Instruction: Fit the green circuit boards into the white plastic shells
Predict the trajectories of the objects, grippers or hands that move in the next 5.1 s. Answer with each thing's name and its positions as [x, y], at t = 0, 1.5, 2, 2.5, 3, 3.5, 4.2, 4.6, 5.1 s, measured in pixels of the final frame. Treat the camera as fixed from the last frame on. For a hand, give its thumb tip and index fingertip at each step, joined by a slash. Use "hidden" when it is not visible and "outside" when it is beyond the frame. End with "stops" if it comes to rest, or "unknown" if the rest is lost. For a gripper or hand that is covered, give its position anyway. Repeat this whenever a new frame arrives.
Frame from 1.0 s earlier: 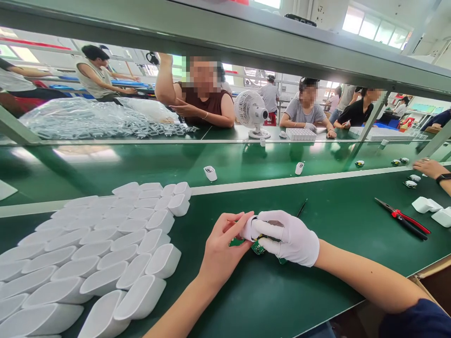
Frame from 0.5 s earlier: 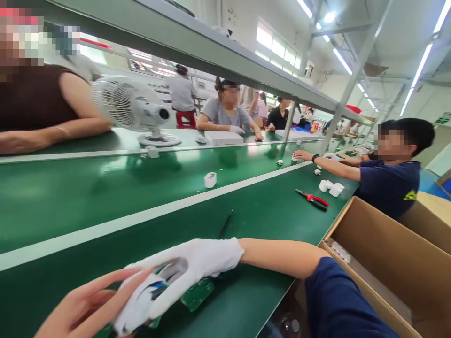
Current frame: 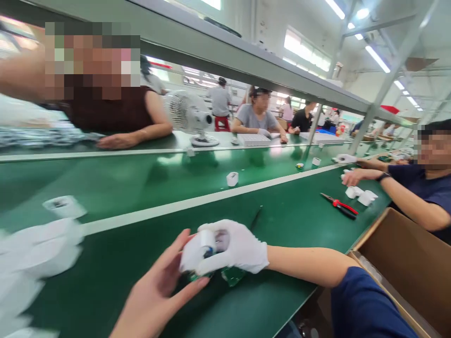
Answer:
white plastic shell: [196, 252] [174, 281] [187, 277] [202, 248] [199, 249] [195, 250] [205, 250] [189, 247] [191, 265]
green circuit board with white pad: [208, 248] [190, 278] [191, 281] [204, 253] [200, 252] [197, 255] hidden hidden [191, 265]
left hand: [202, 266]/[188, 232] [190, 278]/[184, 260] [197, 277]/[204, 238] [199, 265]/[197, 234] [199, 259]/[206, 240] [197, 259]/[203, 239] [213, 267]/[205, 242] [187, 254]/[188, 235] [208, 268]/[210, 259]
right hand: [193, 286]/[196, 240] [189, 301]/[186, 268] [196, 282]/[190, 242] [204, 258]/[200, 235] [199, 255]/[198, 239] [200, 260]/[196, 251] [211, 249]/[200, 249] [208, 253]/[195, 229] [199, 264]/[192, 246]

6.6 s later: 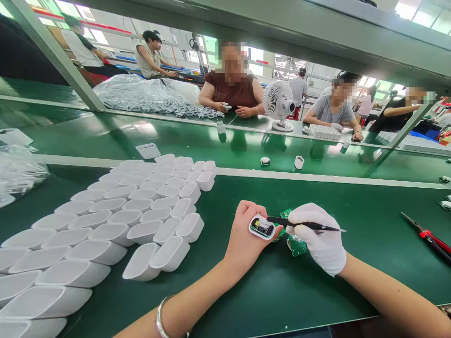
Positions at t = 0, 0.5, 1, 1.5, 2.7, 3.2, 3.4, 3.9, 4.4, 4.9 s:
white plastic shell: [261, 227] [264, 226] [264, 225] [256, 222] [231, 157] stops
black tweezers: [304, 225] [295, 236] [296, 233] [279, 231] [295, 214] stops
white plastic shell: [168, 230] [168, 230] [168, 230] [168, 230] [168, 230] [168, 230] [168, 230] [168, 230] [181, 224] [194, 219]
white plastic shell: [190, 227] [190, 227] [190, 227] [190, 227] [190, 227] [190, 227] [190, 227] [190, 227] [190, 227] [210, 222]
green circuit board with white pad: [265, 161] [265, 161] [265, 161] [265, 161] [265, 161] hidden hidden hidden hidden [330, 207]
left hand: [278, 226]/[268, 221] [276, 232]/[272, 224] [273, 231]/[270, 225] [268, 227]/[263, 221] [249, 209]/[240, 185] [268, 228]/[268, 215] unknown
right hand: [294, 228]/[292, 221] [292, 240]/[282, 234] [294, 239]/[283, 238] [291, 244]/[278, 244] [254, 166]/[254, 163] unknown

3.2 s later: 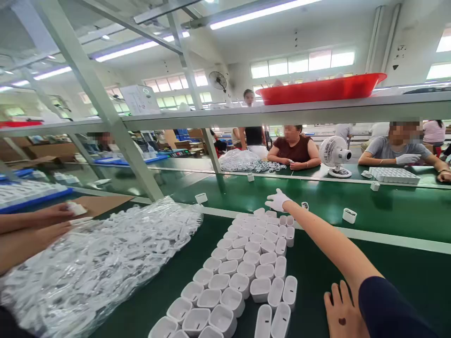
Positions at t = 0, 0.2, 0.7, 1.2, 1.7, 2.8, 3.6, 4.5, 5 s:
white plastic shell: [276, 292] [276, 292] [276, 292] [286, 285] [297, 278] [352, 268] [394, 321] outside outside
white plastic shell: [290, 291] [290, 291] [290, 291] [290, 291] [309, 284] [368, 273] [390, 282] stops

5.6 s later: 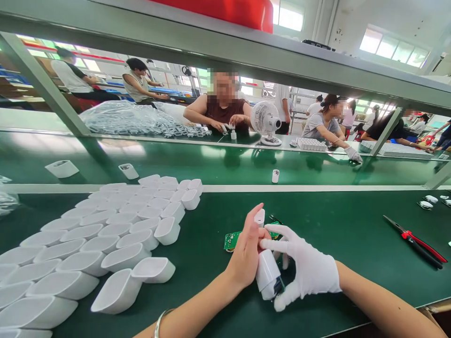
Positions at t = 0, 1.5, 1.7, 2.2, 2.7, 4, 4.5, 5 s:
white plastic shell: [266, 273] [281, 230] [283, 233] [282, 237] [283, 241] [297, 264] [281, 231] [285, 172]
green circuit board with white pad: [277, 284] [283, 233] [285, 236] [285, 243] hidden hidden [289, 236] hidden
left hand: [257, 222]/[262, 206] [285, 236]/[285, 224] [286, 242]/[288, 228] [289, 245]/[289, 235] [290, 246]/[291, 239] unknown
right hand: [274, 319]/[257, 249] [281, 239]/[279, 217] [282, 246]/[279, 224] [279, 231]/[278, 240] [280, 233]/[275, 243] [291, 260]/[281, 235] [283, 238]/[278, 236] [277, 173]/[278, 168]

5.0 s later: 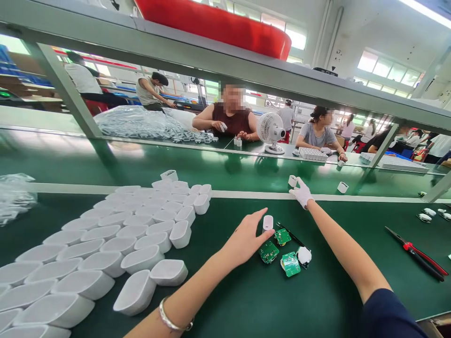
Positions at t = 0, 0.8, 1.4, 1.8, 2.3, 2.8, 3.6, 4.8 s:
white plastic shell: [293, 181] [211, 180] stops
white plastic shell: [268, 223] [265, 224] [274, 232] [279, 241] [277, 243] [280, 246] [285, 230] [280, 225]
green circuit board with white pad: [282, 237] [285, 236] [293, 234] [288, 242] [285, 244] [283, 250] [287, 234] [281, 225]
left hand: [268, 225]/[264, 208] [270, 231]/[267, 220] [278, 235]/[283, 217] [284, 243]/[289, 225] [281, 243]/[288, 226] [288, 250]/[295, 234] [287, 240]/[286, 224] [279, 223]/[278, 228]
right hand: [285, 181]/[286, 177] [286, 247]/[273, 232] [295, 249]/[296, 221] [289, 253]/[293, 231] [287, 253]/[288, 236] [283, 258]/[275, 233] [287, 240]/[287, 220] [298, 239]/[296, 237]

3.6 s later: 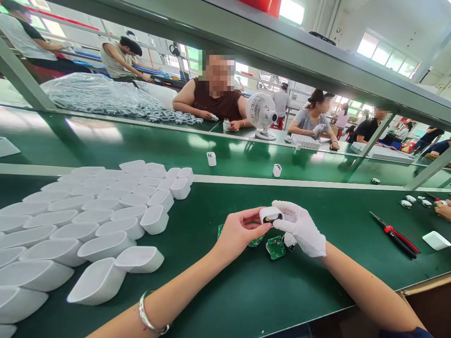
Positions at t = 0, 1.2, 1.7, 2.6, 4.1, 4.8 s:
black tweezers: hidden [283, 219] [285, 211] [289, 210] [284, 212] [284, 212]
white plastic shell: [270, 215] [266, 211] [260, 204] [262, 205] [288, 169] [283, 164]
green circuit board with white pad: [271, 219] [265, 209] [260, 204] [261, 204] hidden hidden
green circuit board with white pad: [290, 240] [290, 240] [290, 240] [290, 240] [290, 240] [291, 227]
white plastic shell: [140, 259] [140, 259] [140, 259] [140, 259] [140, 259] [202, 225]
white plastic shell: [97, 282] [97, 282] [97, 282] [97, 282] [97, 282] [183, 221]
left hand: [272, 225]/[272, 209] [264, 208]/[264, 213] [259, 204]/[256, 207] [260, 206]/[256, 206] [163, 264]/[143, 247] [207, 231]/[212, 218]
right hand: [272, 225]/[273, 205] [285, 225]/[283, 223] [286, 214]/[281, 211] [288, 213]/[282, 209] [286, 168]/[289, 166] [292, 240]/[281, 229]

